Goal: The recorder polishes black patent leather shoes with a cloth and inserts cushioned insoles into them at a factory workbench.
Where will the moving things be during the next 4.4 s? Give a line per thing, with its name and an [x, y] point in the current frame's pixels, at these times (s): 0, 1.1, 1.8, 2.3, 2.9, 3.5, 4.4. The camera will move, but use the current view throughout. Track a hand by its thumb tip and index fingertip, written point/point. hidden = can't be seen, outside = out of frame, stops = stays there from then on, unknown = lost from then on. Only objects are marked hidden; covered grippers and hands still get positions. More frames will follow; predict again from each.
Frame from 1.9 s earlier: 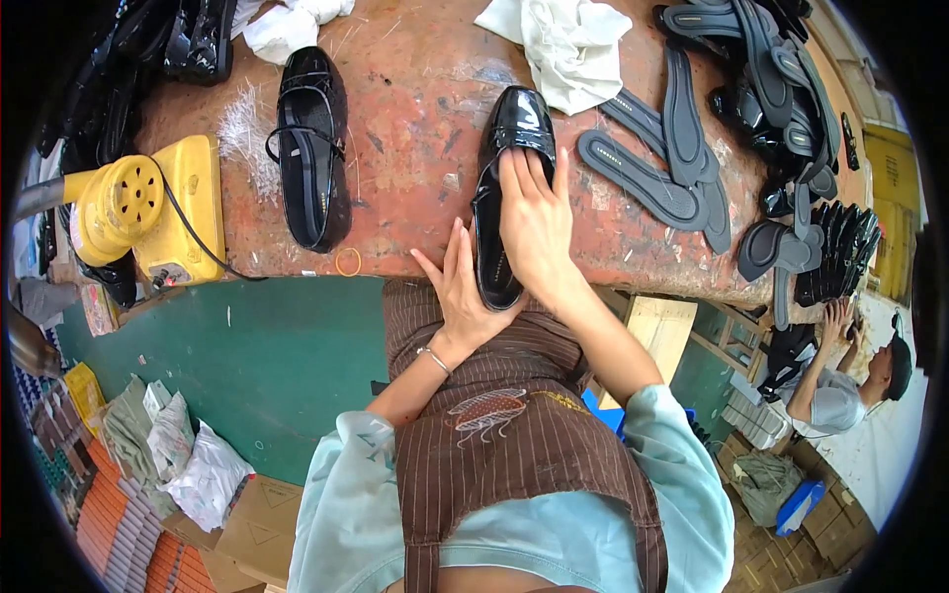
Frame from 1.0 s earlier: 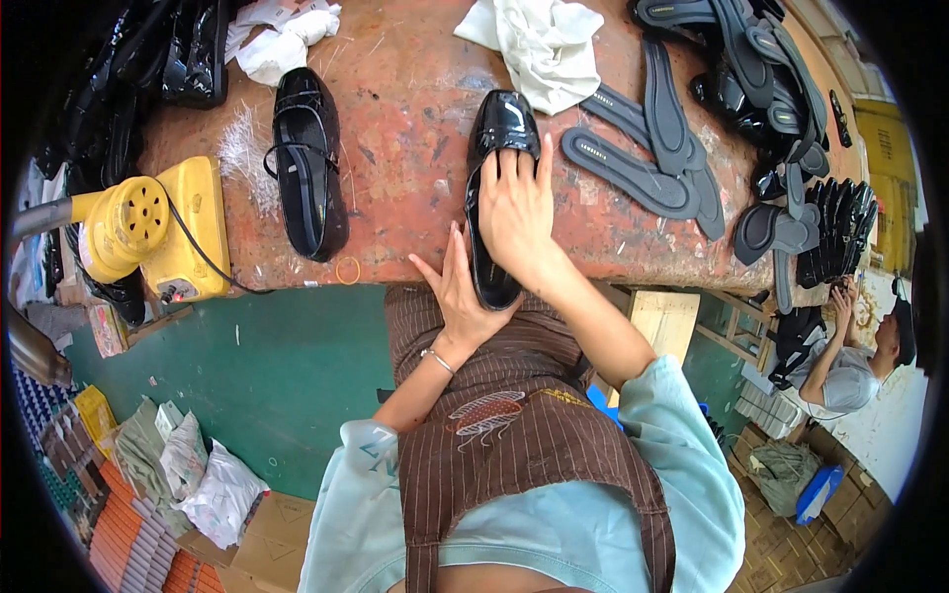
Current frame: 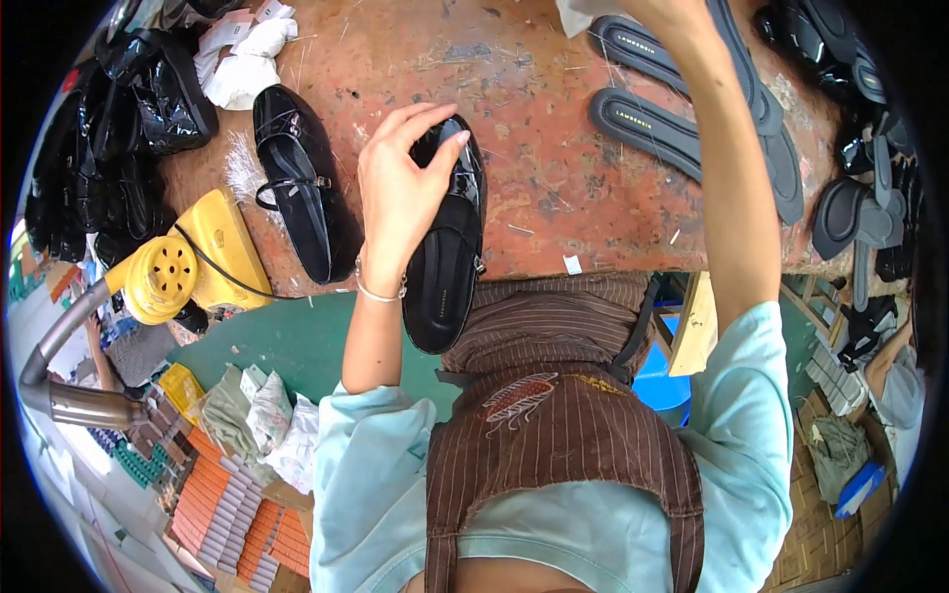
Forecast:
black patent strap shoe: [443, 234] [373, 226] stops
white polishing cloth: [581, 15] [569, 8] outside [398, 149] [438, 214] hidden outside
black patent shoe: hidden hidden hidden hidden hidden [142, 24] [104, 69]
left hand: [465, 133]/[454, 105] [374, 130]/[342, 109] [400, 274]/[333, 207] [399, 179]/[338, 129] [408, 218]/[457, 177] [316, 188]/[289, 172] [109, 86]/[106, 79]

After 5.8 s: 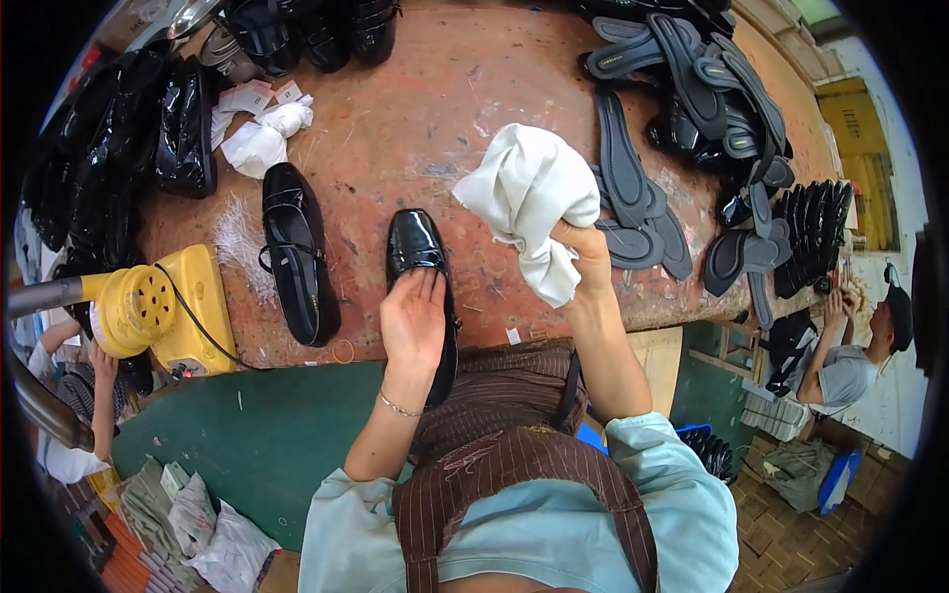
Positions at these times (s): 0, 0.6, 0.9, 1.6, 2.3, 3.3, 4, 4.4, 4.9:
black patent strap shoe: [420, 289] [422, 286] [408, 318] [399, 330] [433, 338] [402, 333] [418, 332] [405, 326] [415, 328]
white polishing cloth: [529, 200] [565, 218] [469, 268] [428, 287] [433, 213] [465, 301] [488, 173] [421, 129] [421, 129]
left hand: [416, 274]/[420, 269] [439, 324]/[436, 323] [452, 378]/[465, 323] [431, 383]/[449, 342] [433, 399]/[443, 385] [402, 393]/[426, 348] [392, 368]/[403, 347] [380, 370]/[383, 367] [406, 367]/[411, 373]
right hand: [545, 221]/[529, 169] [557, 249]/[560, 198] [462, 335]/[464, 268] [430, 320]/[416, 304] [394, 234]/[427, 221] [449, 336]/[460, 313] [452, 175]/[474, 159] [458, 285]/[460, 262] [481, 300]/[480, 291]

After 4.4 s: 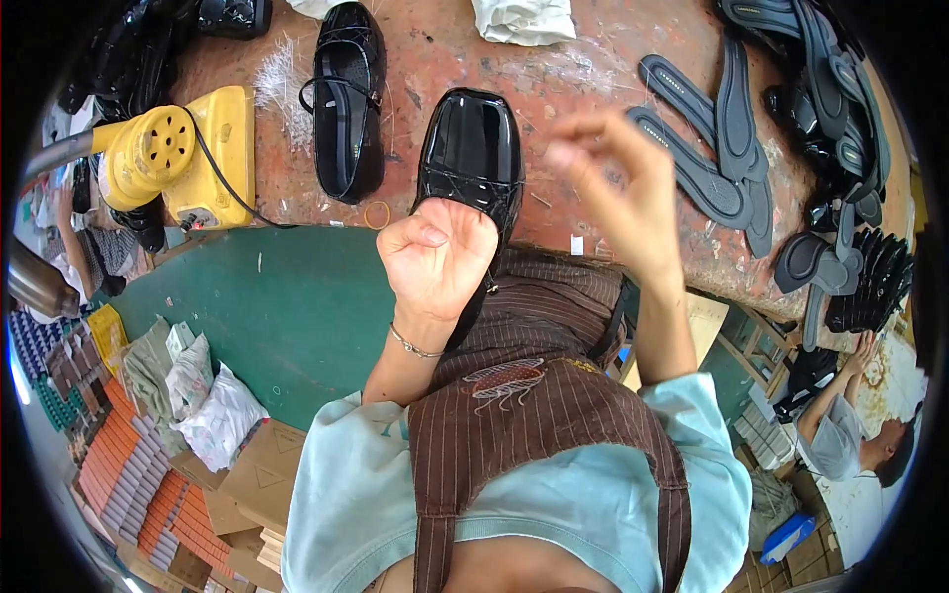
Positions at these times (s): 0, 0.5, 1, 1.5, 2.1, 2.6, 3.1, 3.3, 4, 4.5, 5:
black patent strap shoe: [467, 190] [479, 196] [463, 176] [335, 142] [320, 76] [324, 85] stops
black patent strap shoe: hidden hidden hidden hidden hidden hidden hidden outside [508, 152] [482, 171] [487, 178]
dark grey cushioned insole: [735, 111] [735, 111] [735, 111] [735, 111] [735, 111] [735, 111] [735, 111] [735, 111] [811, 134] [630, 179] [507, 184]
left hand: [420, 239]/[425, 235] [453, 243]/[458, 251] [506, 244]/[472, 174] [338, 264]/[316, 227] [333, 181]/[307, 148] [390, 168]/[357, 132] [516, 173]/[488, 116] [577, 93]/[569, 33] [455, 163]/[448, 117] [423, 220]/[424, 196] [459, 245]/[335, 168]
right hand: [545, 159]/[552, 136] [567, 187]/[569, 175] [745, 219]/[714, 225] [720, 220]/[729, 214] [766, 253]/[792, 252] [751, 36]/[770, 14] unknown

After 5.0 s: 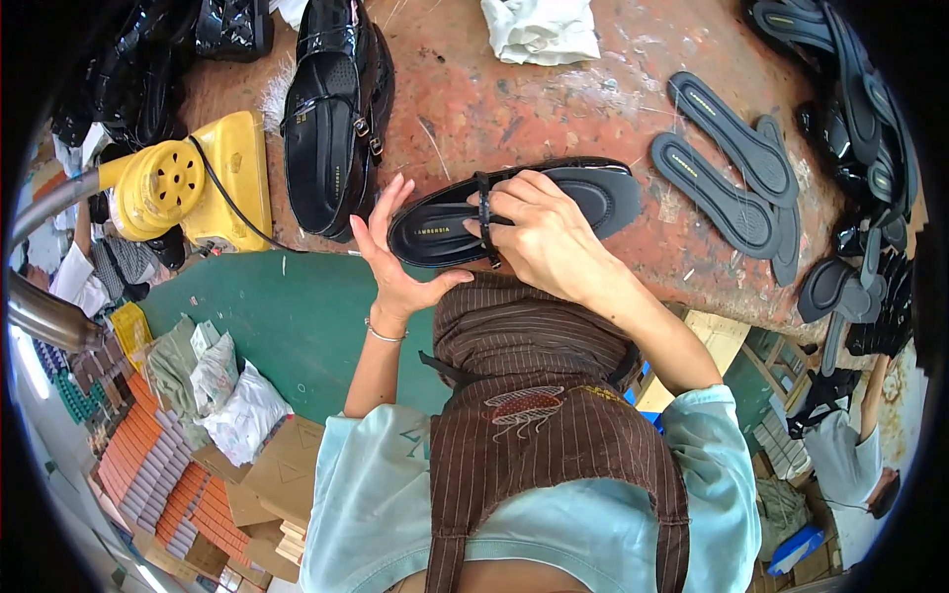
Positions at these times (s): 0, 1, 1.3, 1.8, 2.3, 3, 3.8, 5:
black patent strap shoe: [504, 212] [521, 207] [497, 181] [521, 165] [524, 163] [492, 155] [301, 93] [284, 94]
dark grey cushioned insole: [526, 212] [544, 205] [525, 154] [521, 231] [523, 230] [492, 220] hidden hidden
dark grey cushioned insole: [733, 136] [733, 136] [733, 136] [733, 136] [733, 136] [733, 136] [767, 122] [836, 193]
dark grey cushioned insole: [783, 215] [783, 215] [783, 215] [783, 215] [783, 215] [783, 215] [783, 215] [873, 242]
left hand: [477, 279]/[346, 210] [428, 233]/[419, 214] [466, 248]/[441, 221] [561, 266]/[468, 237] [567, 261]/[472, 222] [529, 258]/[477, 214] [344, 175]/[294, 149] [800, 195]/[777, 176]
right hand: [500, 255]/[482, 227] [484, 254]/[451, 236] [543, 197]/[536, 172] [543, 251]/[526, 211] [508, 153]/[512, 112] [500, 178]/[479, 150] [775, 157]/[799, 150] [894, 272]/[895, 257]

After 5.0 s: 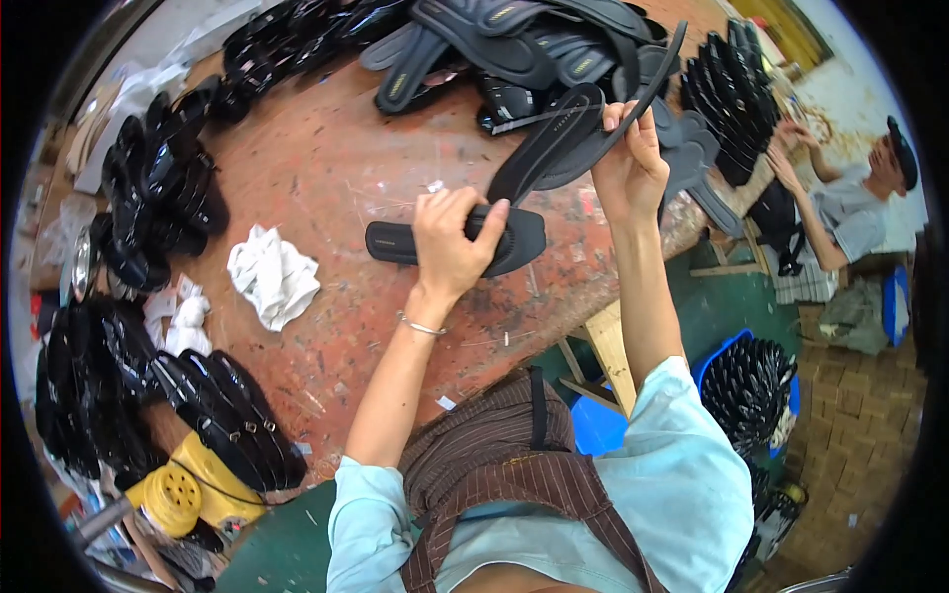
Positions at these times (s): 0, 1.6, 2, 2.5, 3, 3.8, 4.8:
black patent strap shoe: hidden [243, 84] [323, 62] [373, 406] [353, 420] [338, 420] [380, 391]
dark grey cushioned insole: [541, 151] [452, 217] stops
dark grey cushioned insole: [623, 122] [588, 240] [528, 257] [540, 351] [473, 351] [395, 384] [377, 378]
left hand: [505, 206]/[480, 217] [265, 109]/[247, 61] [314, 97]/[312, 38] [400, 360]/[368, 339] [381, 442]/[300, 428] [401, 451]/[296, 452] [411, 432]/[366, 417]
right hand: [639, 124]/[629, 112] [620, 202]/[568, 197] [555, 227]/[503, 233] [569, 293]/[506, 303] [465, 381]/[430, 367] [384, 423]/[365, 420] [351, 332]/[350, 281]

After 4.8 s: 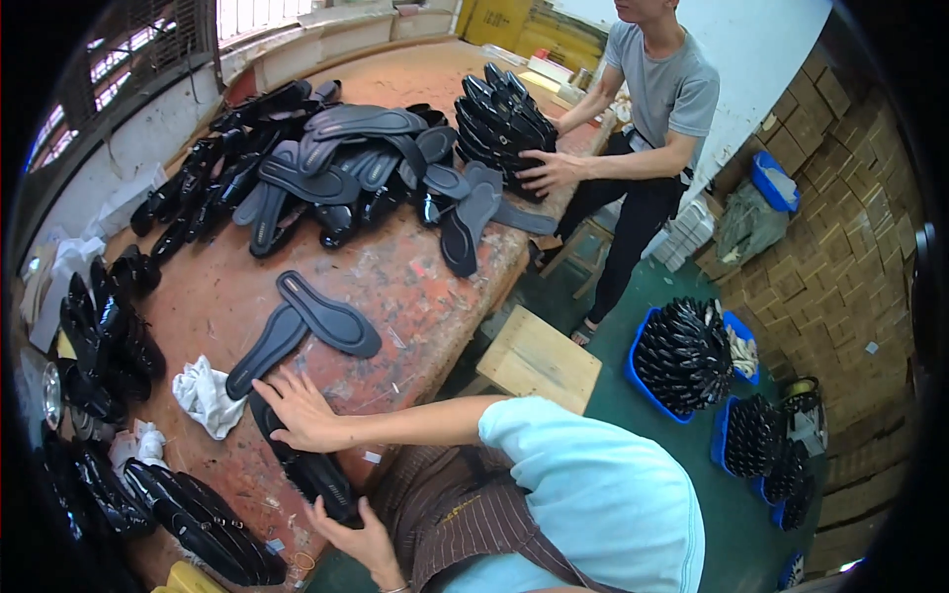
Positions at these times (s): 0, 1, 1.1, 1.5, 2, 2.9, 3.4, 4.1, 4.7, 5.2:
black patent strap shoe: [307, 457] [300, 452] [305, 448] [308, 442] [151, 489] [180, 543] stops
black patent strap shoe: hidden hidden hidden hidden hidden [273, 287] [239, 263] [311, 490] [321, 485] [327, 480]
dark grey cushioned insole: [328, 314] [328, 314] [328, 314] [328, 314] [305, 320] [391, 333] [409, 329] [340, 433] [323, 468] [331, 463]
dark grey cushioned insole: [304, 452] [287, 441] [321, 460] [347, 461] hidden hidden hidden hidden hidden hidden
left hand: [360, 505]/[315, 500] [377, 470]/[307, 498] [381, 467]/[309, 495] [378, 465]/[309, 486] [229, 549]/[220, 560] [259, 316]/[256, 282] [236, 213]/[231, 203] [341, 522]/[255, 519] [344, 523]/[257, 522] [300, 523]/[281, 508]
right hand: [275, 426]/[260, 382] [315, 462]/[297, 451] [314, 456]/[287, 437] [294, 436]/[288, 428] [319, 350]/[315, 304] [391, 321]/[368, 324] [421, 299]/[388, 317] [356, 455]/[334, 455] [327, 500]/[313, 500] [335, 520]/[315, 530]

